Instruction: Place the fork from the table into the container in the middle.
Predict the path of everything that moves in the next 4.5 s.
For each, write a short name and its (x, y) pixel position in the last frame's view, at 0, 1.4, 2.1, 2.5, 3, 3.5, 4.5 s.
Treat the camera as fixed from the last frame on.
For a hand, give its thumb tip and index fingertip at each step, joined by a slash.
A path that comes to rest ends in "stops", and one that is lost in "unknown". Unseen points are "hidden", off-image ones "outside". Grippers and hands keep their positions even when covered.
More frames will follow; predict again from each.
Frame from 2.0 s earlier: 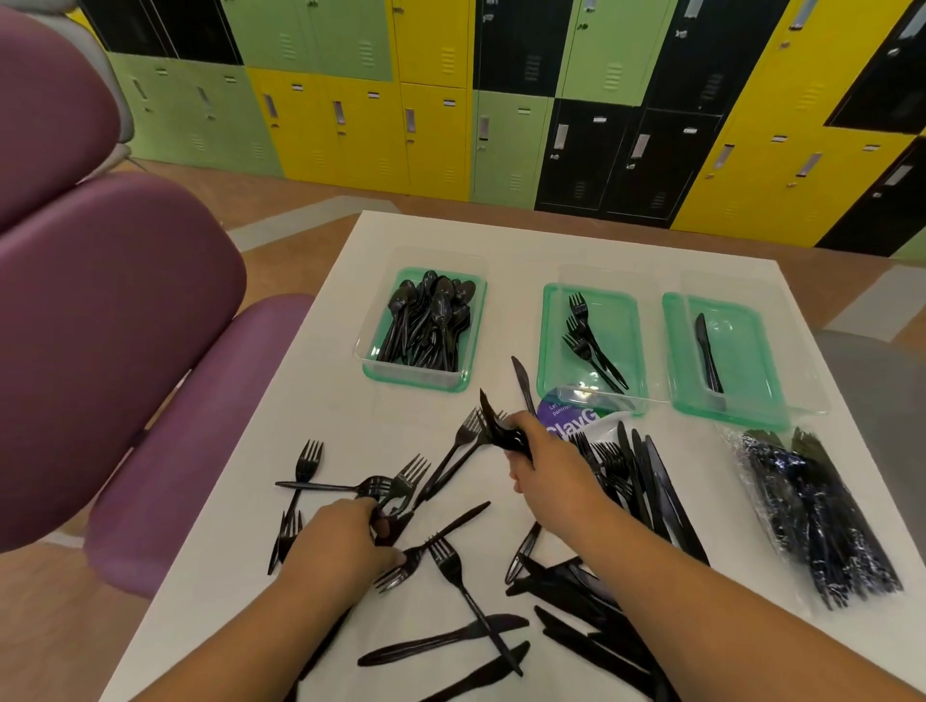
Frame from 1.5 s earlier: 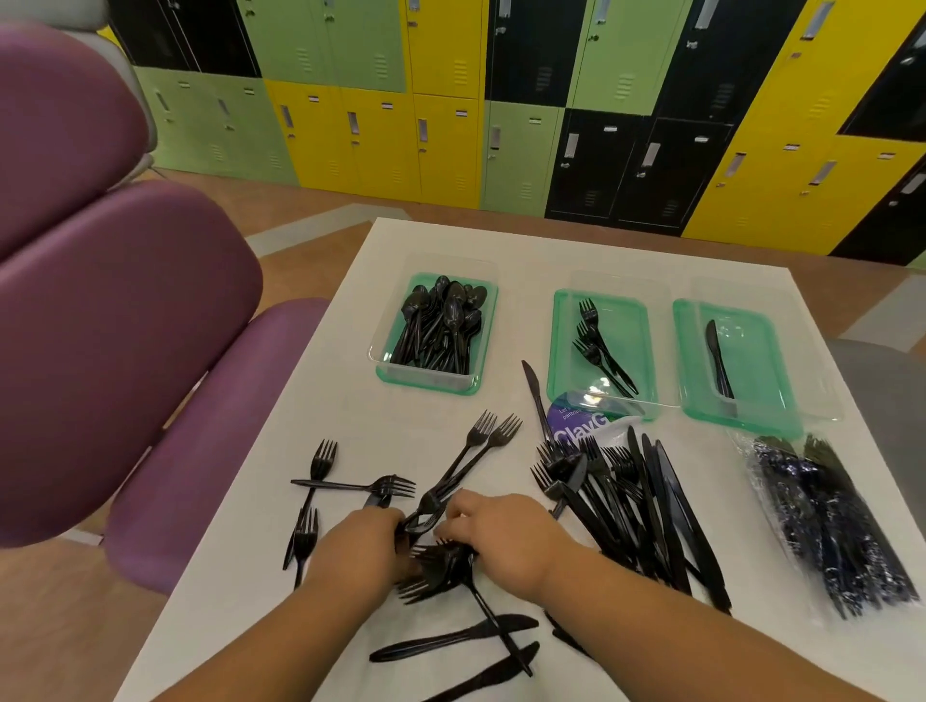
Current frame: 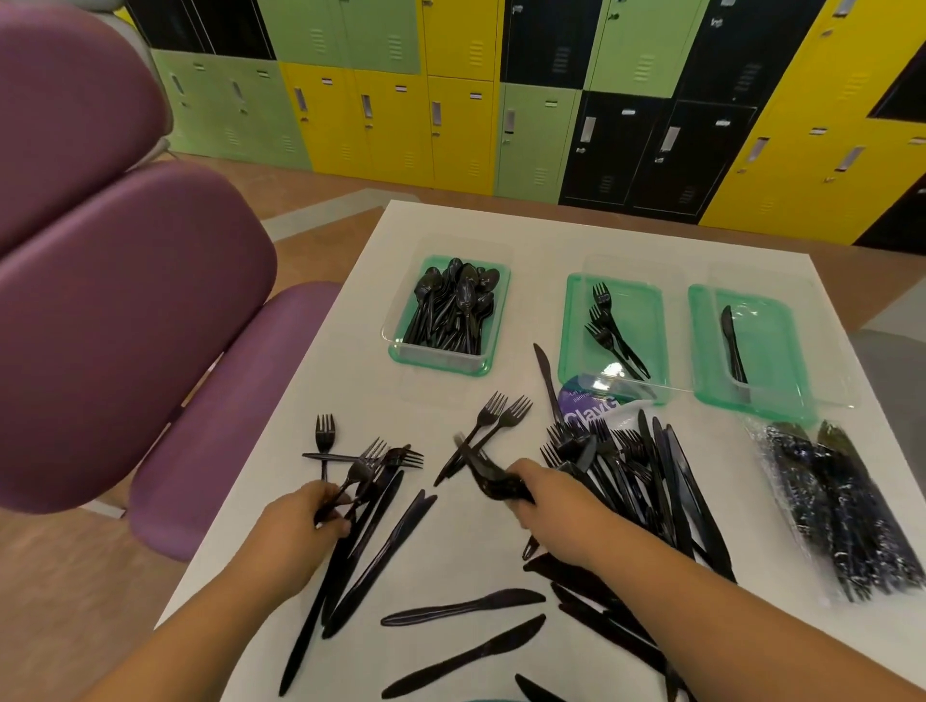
bunch of black plastic forks: (496, 481) (595, 335) (627, 320) (641, 324) (630, 327) stops
bunch of black plastic forks: (344, 489) (393, 426) (596, 281) (617, 303) (617, 321) stops
left hand: (348, 517)/(349, 496) (378, 431)/(374, 439) (600, 292)/(599, 308) (619, 333)/(604, 319) (571, 337)/(579, 321) (363, 443)/(356, 425) (519, 482)/(525, 491)
right hand: (505, 494)/(499, 480) (577, 347)/(573, 353) (632, 334)/(641, 336) (646, 324)/(655, 320) (615, 391)/(614, 397) (575, 475)/(586, 481) (648, 503)/(639, 498)

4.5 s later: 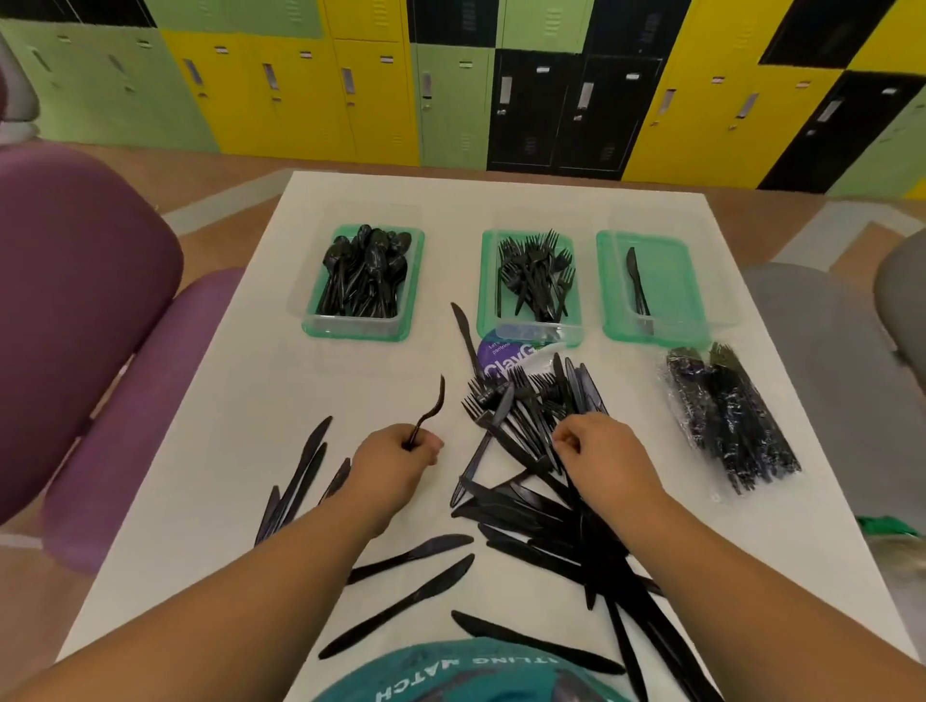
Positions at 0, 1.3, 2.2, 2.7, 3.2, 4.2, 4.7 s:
large bunch of black plastic forks: (518, 417) (461, 423) (447, 421) (442, 432) (449, 440) (451, 421) (492, 384)
left hand: (437, 434)/(443, 442) (469, 417)/(483, 424) (479, 405)/(478, 413) (458, 404)/(469, 419) (496, 421)/(484, 447) (474, 412)/(484, 434) (504, 379)/(528, 393)
right hand: (560, 435)/(553, 433) (528, 420)/(542, 431) (504, 422)/(521, 438) (502, 443)/(507, 429) (483, 451)/(495, 470) (533, 414)/(547, 414) (501, 369)/(500, 386)

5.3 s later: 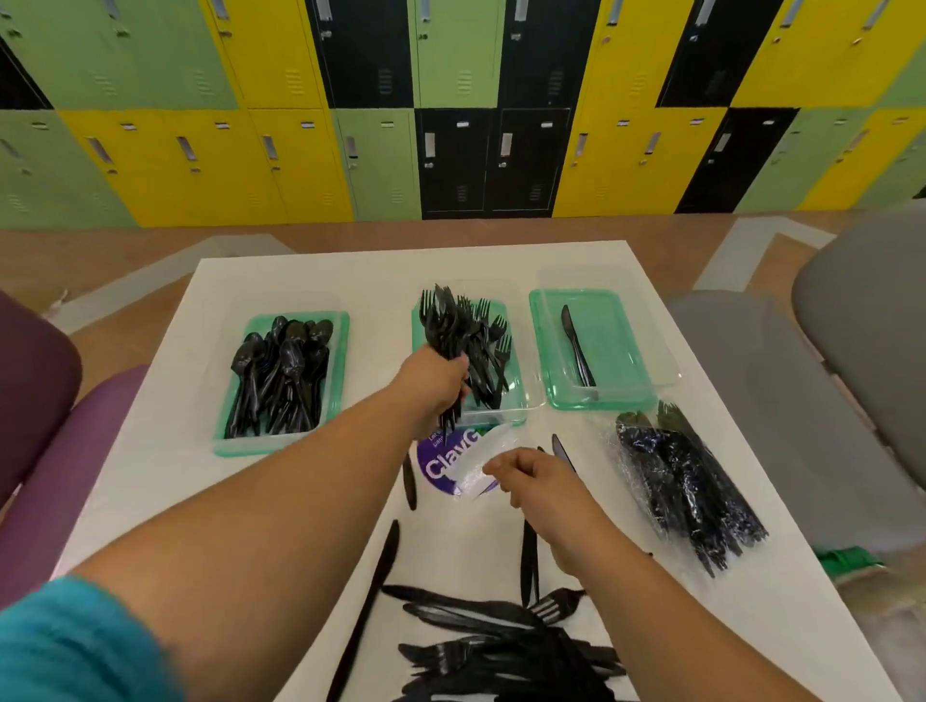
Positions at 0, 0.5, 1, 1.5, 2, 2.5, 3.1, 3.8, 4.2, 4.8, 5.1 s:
large bunch of black plastic forks: (446, 347) (474, 341) (471, 348) stops
small bunch of black plastic forks: (561, 602) (561, 602) (561, 602) (570, 597) (533, 531) (444, 523) (445, 552) (397, 578) (473, 571) (429, 565) (481, 375)
left hand: (462, 352)/(464, 366) (488, 356)/(450, 345) (492, 376)/(483, 351) (504, 505)/(521, 498) (575, 571)/(562, 521) (445, 535)/(476, 535) (453, 539)/(479, 542) (432, 577)/(435, 589) (488, 563)/(510, 588) (433, 563)/(465, 565) (297, 539)/(324, 531)
right hand: (491, 459)/(480, 464) (535, 434)/(524, 440) (590, 443)/(581, 448) (569, 603)/(545, 575) (520, 544)/(515, 516) (521, 530)/(554, 556) (502, 562)/(507, 575) (493, 609)/(507, 603) (520, 607)/(530, 615) (433, 582)/(422, 618) (478, 413)/(485, 394)

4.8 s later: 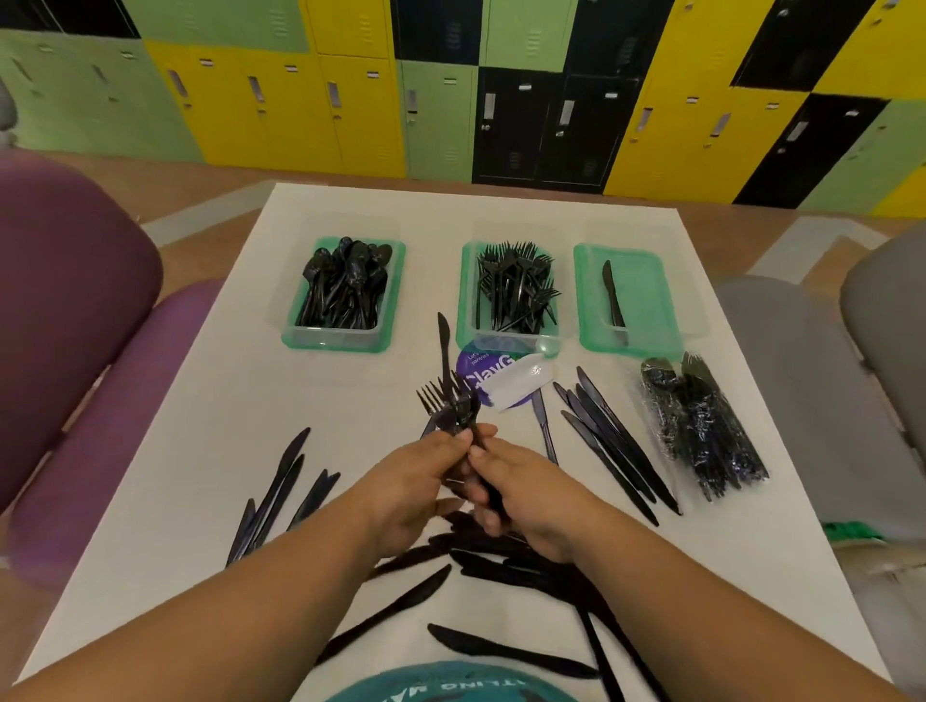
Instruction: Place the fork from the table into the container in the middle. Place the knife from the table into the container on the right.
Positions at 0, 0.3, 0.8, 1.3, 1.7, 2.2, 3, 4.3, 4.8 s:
small bunch of black plastic forks: (466, 434) (526, 300) (519, 281) (521, 294) stops
bunch of black plastic knives: (275, 496) (275, 496) (275, 496) (275, 496) (275, 539) (264, 550) (269, 548) (338, 495) (383, 540)
bunch of black plastic knives: (444, 352) (444, 352) (444, 352) (444, 359) (441, 368) (416, 420) (399, 452) (488, 431) (491, 459)
left hand: (469, 432)/(495, 441) (359, 402)/(379, 402) (337, 401)/(354, 400) (333, 427)/(341, 418) (289, 516)/(250, 486) (237, 554)/(216, 562) (219, 587)/(193, 593) (317, 511)/(332, 492) (382, 540)/(381, 538)
right hand: (467, 448)/(456, 473) (517, 332)/(524, 320) (505, 301)/(510, 301) (432, 363)/(445, 356) (452, 386)/(457, 384) (443, 422)/(442, 427) (402, 462)/(418, 475) (491, 457)/(491, 457) (505, 473)/(506, 456)

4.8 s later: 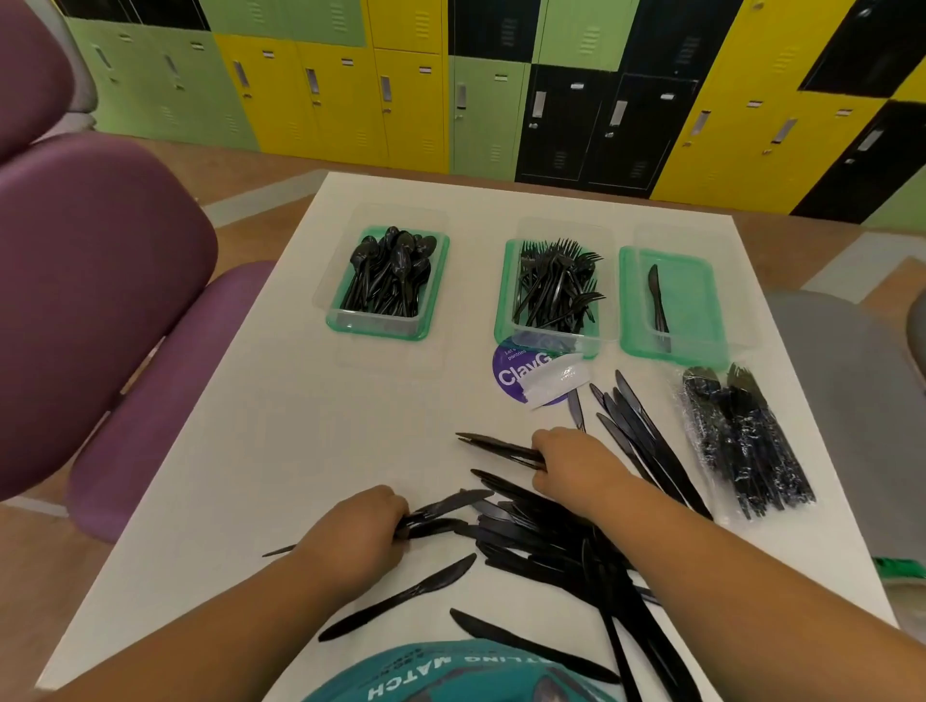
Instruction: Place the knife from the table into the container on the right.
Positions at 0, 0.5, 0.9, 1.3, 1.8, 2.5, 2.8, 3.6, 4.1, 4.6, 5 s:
bunch of black plastic knives: (408, 524) (408, 533) (405, 540) (407, 509) (463, 421) (462, 378) (478, 384) (530, 347) (560, 352) (630, 303) (663, 288)
bunch of black plastic knives: (521, 454) (535, 486) (529, 463) (525, 461) (493, 387) (534, 431) (540, 445) (534, 353) (565, 354) (633, 304) (666, 289)
left hand: (410, 523)/(409, 520) (413, 536)/(408, 522) (411, 550)/(402, 547) (412, 516)/(412, 506) (516, 382)/(509, 418) (468, 336)/(472, 352) (496, 337)/(496, 360) (585, 335)/(572, 309) (594, 327)/(604, 360) (574, 280)/(578, 289) (515, 314)/(525, 313)
right hand: (535, 469)/(537, 453) (543, 517)/(549, 491) (537, 483)/(548, 461) (538, 471)/(543, 457) (497, 396)/(497, 411) (488, 415)/(497, 403) (545, 356)/(509, 377) (540, 398)/(512, 391) (544, 387)/(531, 387) (613, 321)/(603, 324) (655, 298)/(656, 316)

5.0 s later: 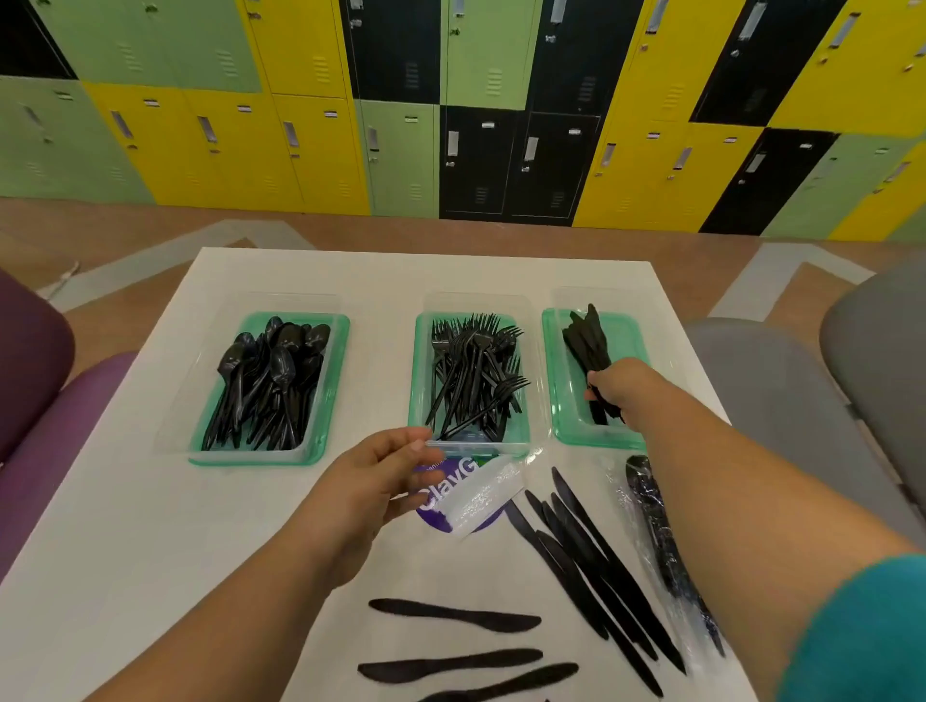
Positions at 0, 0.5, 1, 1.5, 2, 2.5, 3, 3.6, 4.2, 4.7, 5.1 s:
bunch of black plastic knives: (596, 572) (596, 572) (562, 540) (571, 555) (577, 569) outside outside (586, 637) (478, 600) (467, 550) (501, 560)
black plastic knife: (454, 615) (454, 615) (478, 601) (459, 591) (461, 561) (472, 613) (464, 607) (469, 541) (457, 530) (450, 481) (481, 493)
left hand: (419, 443)/(433, 435) (404, 482)/(419, 476) (457, 592)/(479, 559) (428, 624)/(437, 605) (444, 621)/(463, 623) outside outside/(498, 688) (529, 601)/(517, 612) (483, 561)/(513, 560) (466, 459)/(477, 473) (525, 497)/(542, 546)
right hand: (586, 375)/(590, 393) (622, 386)/(624, 387) (543, 575)/(579, 503) (568, 588)/(587, 559) (598, 593)/(587, 563) outside outside (552, 612)/(554, 573) (479, 632)/(488, 542) (552, 579)/(493, 595) (535, 553)/(492, 567)

